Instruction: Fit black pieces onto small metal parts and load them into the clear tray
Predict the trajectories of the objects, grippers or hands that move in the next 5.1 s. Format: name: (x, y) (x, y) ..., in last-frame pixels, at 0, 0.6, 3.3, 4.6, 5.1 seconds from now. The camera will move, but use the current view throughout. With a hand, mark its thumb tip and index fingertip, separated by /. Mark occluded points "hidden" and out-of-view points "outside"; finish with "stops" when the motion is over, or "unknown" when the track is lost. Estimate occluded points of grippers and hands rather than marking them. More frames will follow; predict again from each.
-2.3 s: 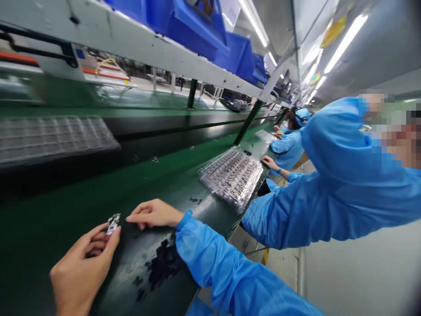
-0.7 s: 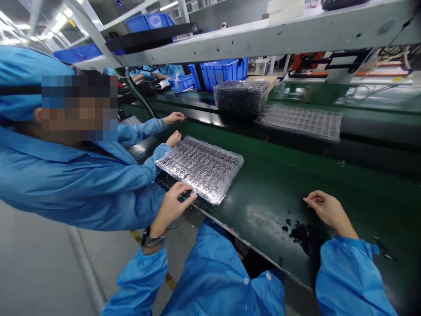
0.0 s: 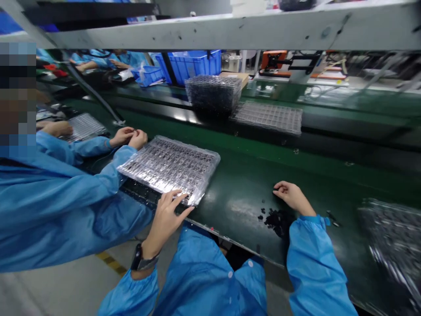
small metal part: hidden hidden (270, 172) (274, 180) (275, 181)
left hand: (189, 204)/(188, 195) (191, 199)/(187, 188) (270, 179)/(267, 173) (274, 182)/(271, 179) (275, 183)/(273, 180)
right hand: (273, 191)/(274, 190) (276, 193)/(276, 191) (280, 181)/(282, 179) stops

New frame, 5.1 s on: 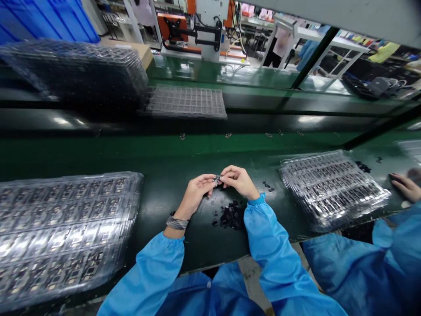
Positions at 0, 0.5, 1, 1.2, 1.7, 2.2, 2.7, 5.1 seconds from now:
small metal part: (218, 180) (214, 178) (214, 177) (214, 177) (74, 248) (29, 299) (55, 283) hidden
small metal part: (182, 136) (182, 136) (182, 136) (182, 136) (182, 136) (182, 136) (182, 136) (212, 165)
left hand: (217, 183)/(216, 178) (217, 182)/(213, 178) (216, 182)/(212, 178) (216, 180)/(211, 176) (75, 265)/(67, 253) (49, 293)/(43, 285) (72, 273)/(66, 270) (206, 176)/(200, 172)
right hand: (220, 179)/(222, 177) (215, 177)/(218, 180) (216, 173)/(217, 179) (217, 174)/(217, 179) (216, 202)/(216, 202) (216, 203)/(214, 203) (211, 199)/(212, 196) (213, 178)/(217, 175)

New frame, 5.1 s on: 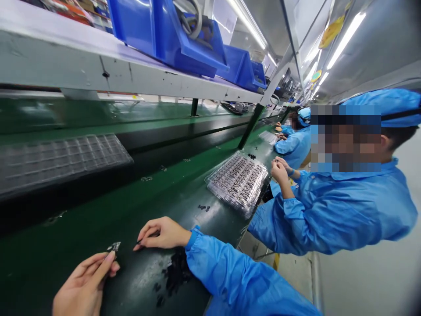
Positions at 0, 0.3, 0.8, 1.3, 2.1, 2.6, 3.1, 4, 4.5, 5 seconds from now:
small metal part: (114, 248) (119, 248) (123, 250) (126, 252) (138, 247) (140, 250) (140, 248) (124, 265) hidden hidden
small black piece: (138, 242) (138, 248) (137, 248) (135, 248) (134, 251) (136, 253) (135, 251) hidden hidden hidden
right hand: (133, 253)/(139, 244) (133, 253)/(138, 244) (131, 257)/(138, 246) (133, 251)/(140, 245) (134, 252)/(138, 249) (135, 251)/(141, 246) (133, 253)/(140, 251) (140, 244)/(144, 244) (142, 254)/(149, 251) (143, 252)/(149, 249)

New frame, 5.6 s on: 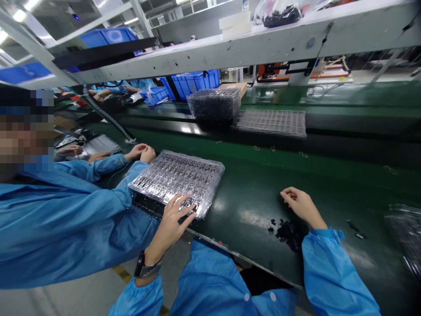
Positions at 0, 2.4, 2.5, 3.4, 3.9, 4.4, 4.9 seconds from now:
small metal part: (273, 149) hidden (291, 176) (285, 183) stops
right hand: (281, 193)/(282, 196) (273, 204)/(276, 200) (275, 199)/(277, 197) (292, 187)/(293, 188) (292, 186)/(294, 186) (292, 186)/(289, 184) (289, 187)/(289, 187)

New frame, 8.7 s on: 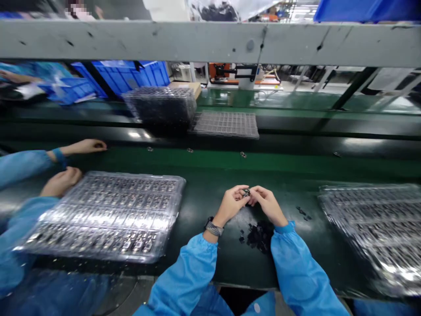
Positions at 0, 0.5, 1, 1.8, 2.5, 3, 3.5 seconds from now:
small metal part: (245, 192) (190, 225) (109, 242) hidden hidden hidden hidden
small metal part: (243, 155) (243, 155) (243, 155) (243, 155) (225, 152) (226, 152) (245, 184)
left hand: (250, 198)/(249, 189) (190, 235)/(189, 219) (114, 245)/(115, 236) (223, 219)/(224, 220) (227, 153)/(223, 153) (225, 154)/(221, 154) (245, 187)/(240, 181)
right hand: (249, 190)/(249, 196) (240, 209)/(243, 211) (242, 203)/(245, 206) (247, 221)/(244, 221) (239, 231)/(244, 230) (243, 213)/(244, 215) (249, 196)/(247, 191)

